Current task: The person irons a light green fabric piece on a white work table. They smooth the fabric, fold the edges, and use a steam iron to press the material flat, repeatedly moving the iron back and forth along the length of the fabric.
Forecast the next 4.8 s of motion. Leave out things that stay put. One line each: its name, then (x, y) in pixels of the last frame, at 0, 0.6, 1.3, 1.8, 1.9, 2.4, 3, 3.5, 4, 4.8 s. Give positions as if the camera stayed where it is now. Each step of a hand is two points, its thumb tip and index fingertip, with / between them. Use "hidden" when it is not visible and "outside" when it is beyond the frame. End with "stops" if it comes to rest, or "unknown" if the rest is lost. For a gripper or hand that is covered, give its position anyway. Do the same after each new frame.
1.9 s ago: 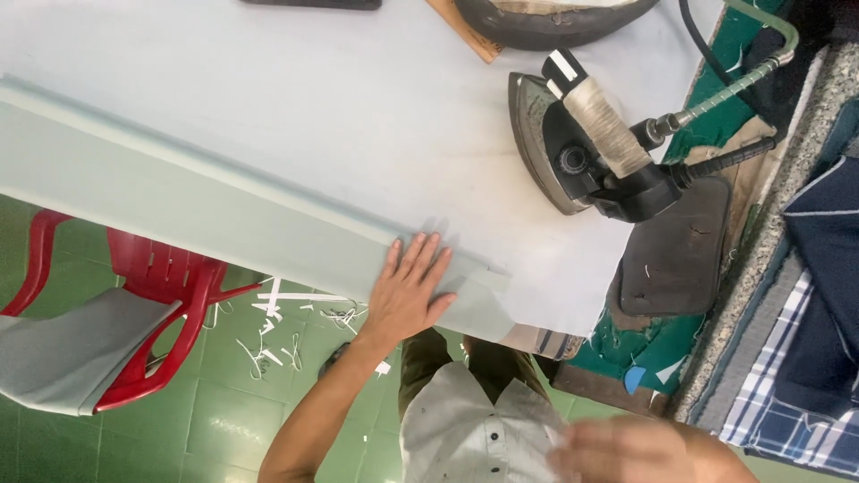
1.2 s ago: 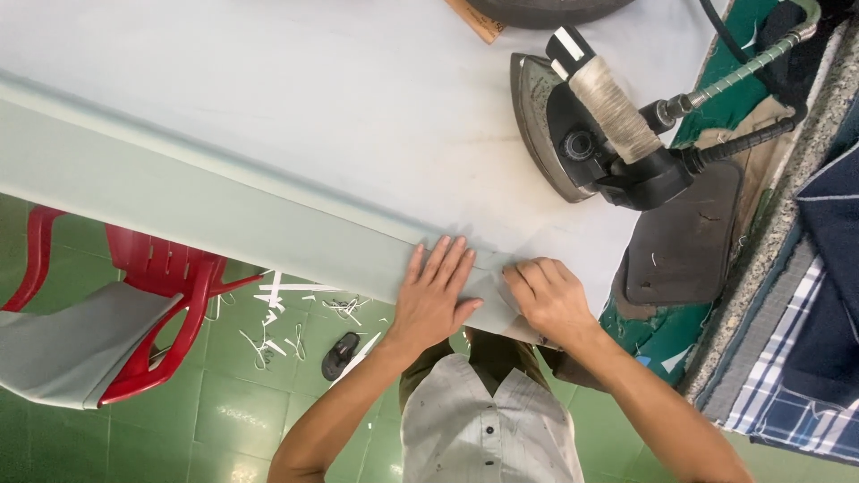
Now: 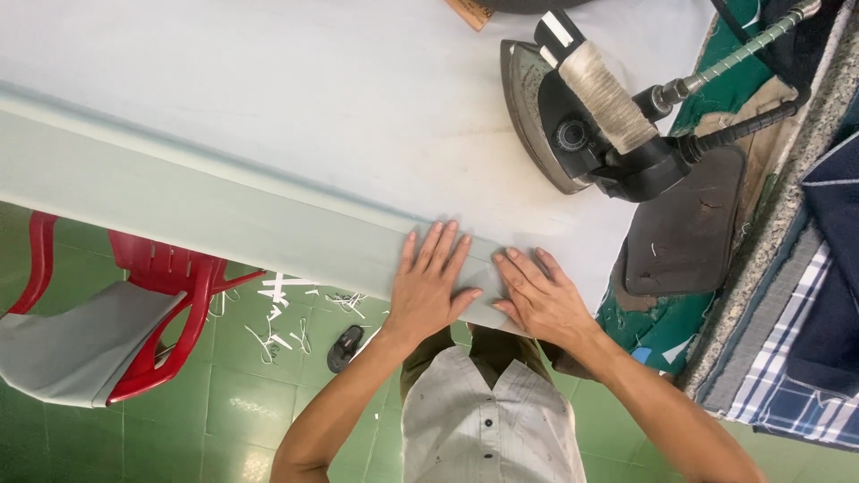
steam iron with wrapped handle: (588, 118) (588, 118) (581, 180) (563, 284) (560, 282) (551, 272) (546, 270) (515, 253) (486, 240) (478, 235)
left hand: (483, 291)/(469, 237) (482, 288)/(469, 235) (481, 289)/(466, 233) (483, 286)/(469, 235) (485, 287)/(469, 234) (473, 281)/(457, 230) (425, 260)/(405, 209) (425, 261)/(407, 209) (367, 237)/(342, 187) (363, 238)/(338, 187)
right hand: (492, 301)/(502, 272) (552, 208)/(629, 138) (572, 179)/(597, 125) (542, 315)/(560, 270) (534, 314)/(555, 266) (524, 298)/(543, 258) (519, 295)/(540, 255) (484, 278)/(503, 238) (455, 265)/(475, 227) (442, 256)/(464, 220)

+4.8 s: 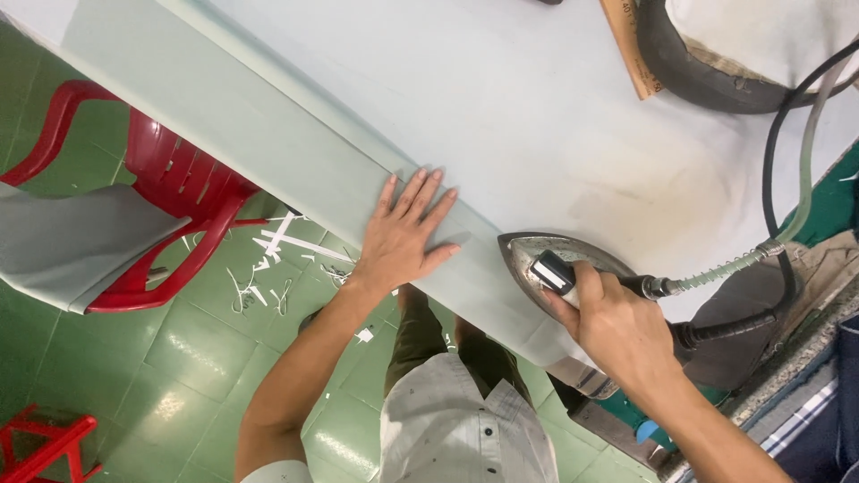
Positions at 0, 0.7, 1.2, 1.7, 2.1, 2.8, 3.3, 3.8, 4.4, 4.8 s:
steam iron with wrapped handle: (574, 282) (537, 256) (541, 258) (592, 302) (621, 327) (550, 266) (543, 266) (542, 264) (495, 225) (493, 226)
left hand: (462, 246)/(458, 191) (416, 205)/(412, 151) (417, 221)/(400, 165) (481, 277)/(484, 224) (480, 275)/(483, 223) (424, 215)/(418, 162) (431, 229)/(428, 171) (431, 230)/(430, 174) (396, 198)/(391, 139) (390, 193)/(385, 136)
right hand: (550, 295)/(582, 269) (531, 309)/(555, 263) (529, 294)/(556, 241) (571, 323)/(595, 293) (610, 350)/(629, 319) (530, 288)/(550, 254) (519, 286)/(545, 245) (517, 278)/(548, 244) (476, 238)/(499, 206) (470, 239)/(500, 207)

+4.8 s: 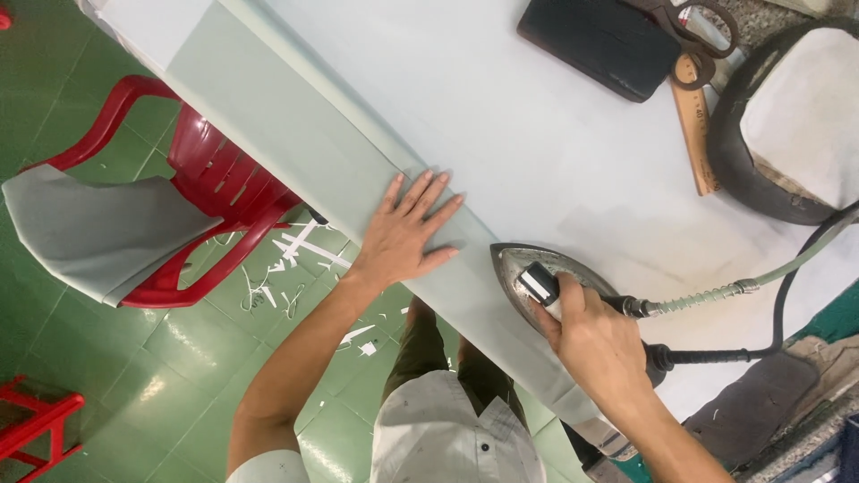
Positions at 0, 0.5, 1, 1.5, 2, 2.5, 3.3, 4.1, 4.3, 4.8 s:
steam iron with wrapped handle: (558, 297) (546, 281) (536, 267) (528, 259) (501, 230) (502, 230) (469, 197) (477, 209) stops
black rectangular pressing block: (599, 43) (599, 43) (599, 43) (599, 43) (599, 43) (599, 43) (599, 43) (637, 12) (656, 313) (572, 335)
left hand: (459, 248)/(463, 195) (460, 250)/(462, 195) (435, 221)/(438, 166) (436, 221)/(437, 165) (413, 195)/(411, 137) (412, 193)/(411, 136) (406, 188)/(385, 113) (406, 182)/(384, 117) stops
right hand: (535, 306)/(566, 279) (520, 285)/(552, 259) (510, 269)/(539, 245) (499, 260)/(530, 239) (467, 230)/(501, 210) (467, 228)/(501, 208) (415, 187)/(456, 173) (612, 118)/outside (634, 362)/(745, 302) (575, 378)/(597, 329)

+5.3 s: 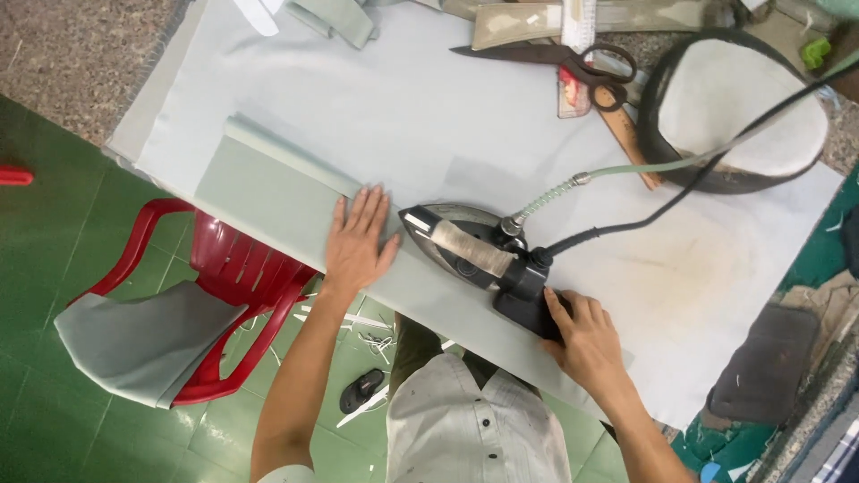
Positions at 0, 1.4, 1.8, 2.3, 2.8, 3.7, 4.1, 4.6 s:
steam iron with wrapped handle: (470, 247) (461, 242) (432, 223) (431, 221) (413, 212) (389, 194) stops
left hand: (401, 235)/(390, 195) (359, 216)/(353, 172) (356, 213)/(348, 168) (338, 202)/(329, 155) (336, 199)/(331, 155) (290, 167)/(282, 129) (314, 185)/(307, 142) (308, 180)/(300, 138)
right hand: (549, 345)/(548, 293) (432, 252)/(455, 217) (400, 228)/(429, 205) (400, 227)/(428, 203) (380, 219)/(408, 187) (352, 200)/(385, 171) stops

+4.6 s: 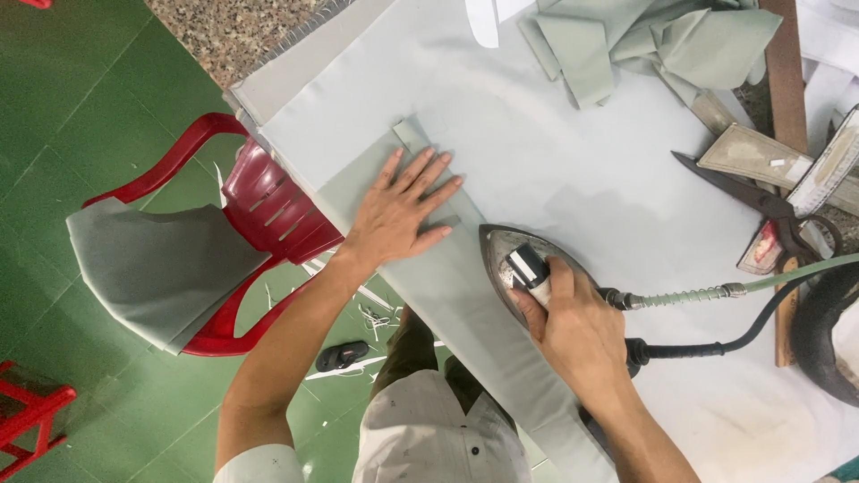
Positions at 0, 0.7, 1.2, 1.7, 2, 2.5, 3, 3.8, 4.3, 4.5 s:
steam iron with wrapped handle: (542, 286) (516, 252) (517, 251) (507, 232) (505, 232) (506, 230) (489, 211) (468, 183) (449, 173) (453, 181)
left hand: (454, 228)/(464, 179) (440, 210)/(451, 161) (440, 209)/(450, 160) (438, 204)/(446, 154) (434, 201)/(439, 152) (434, 198)/(441, 149) (426, 191)/(432, 144) (406, 163)/(406, 113) (418, 229)/(415, 181) (552, 375)/(549, 357)
right hand: (512, 295)/(554, 261) (496, 253)/(533, 235) (495, 254)/(533, 236) (485, 234)/(524, 218) (484, 232)/(522, 217) (478, 238)/(523, 212) (462, 215)/(508, 191) (446, 178)/(490, 166) (424, 154)/(468, 144) (430, 157)/(465, 145)

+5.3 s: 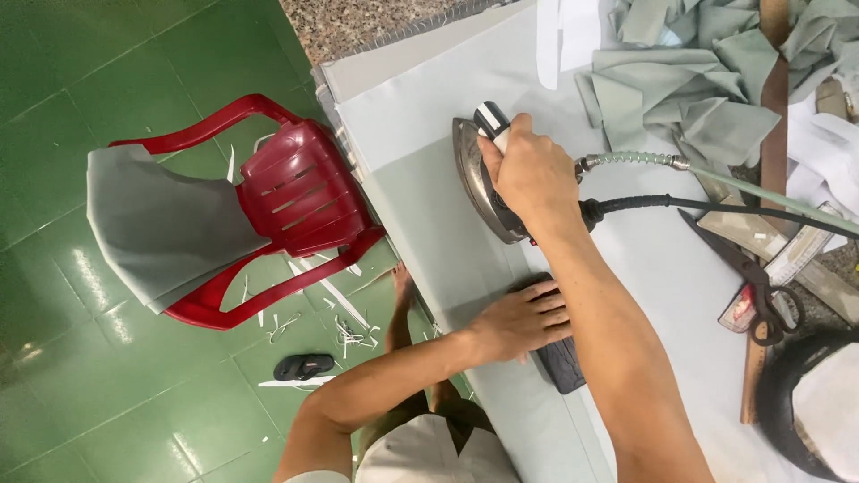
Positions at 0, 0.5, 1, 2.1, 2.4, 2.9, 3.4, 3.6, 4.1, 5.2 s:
steam iron with wrapped handle: (501, 178) (481, 145) (494, 174) (482, 150) (478, 144) (482, 139) (526, 231) (566, 321) (630, 472) outside
black rectangular pressing block: (554, 335) (547, 320) (547, 324) (550, 321) (548, 321) (443, 264) (451, 141) (478, 194) (548, 316) (603, 468)
left hand: (525, 362)/(580, 325) (528, 339)/(576, 306) (527, 342)/(573, 309) (526, 342)/(577, 307) (526, 338)/(575, 308) (424, 304)/(434, 241) (437, 177)/(448, 122) (469, 223)/(514, 197) (521, 328)/(575, 327) (596, 481)/outside
right hand: (481, 140)/(518, 146) (462, 103)/(498, 112) (473, 134)/(508, 142) (462, 109)/(499, 115) (459, 104)/(495, 108) (464, 106)/(493, 110) (494, 211)/(527, 215) (527, 300)/(557, 304) (605, 452)/(627, 451) outside

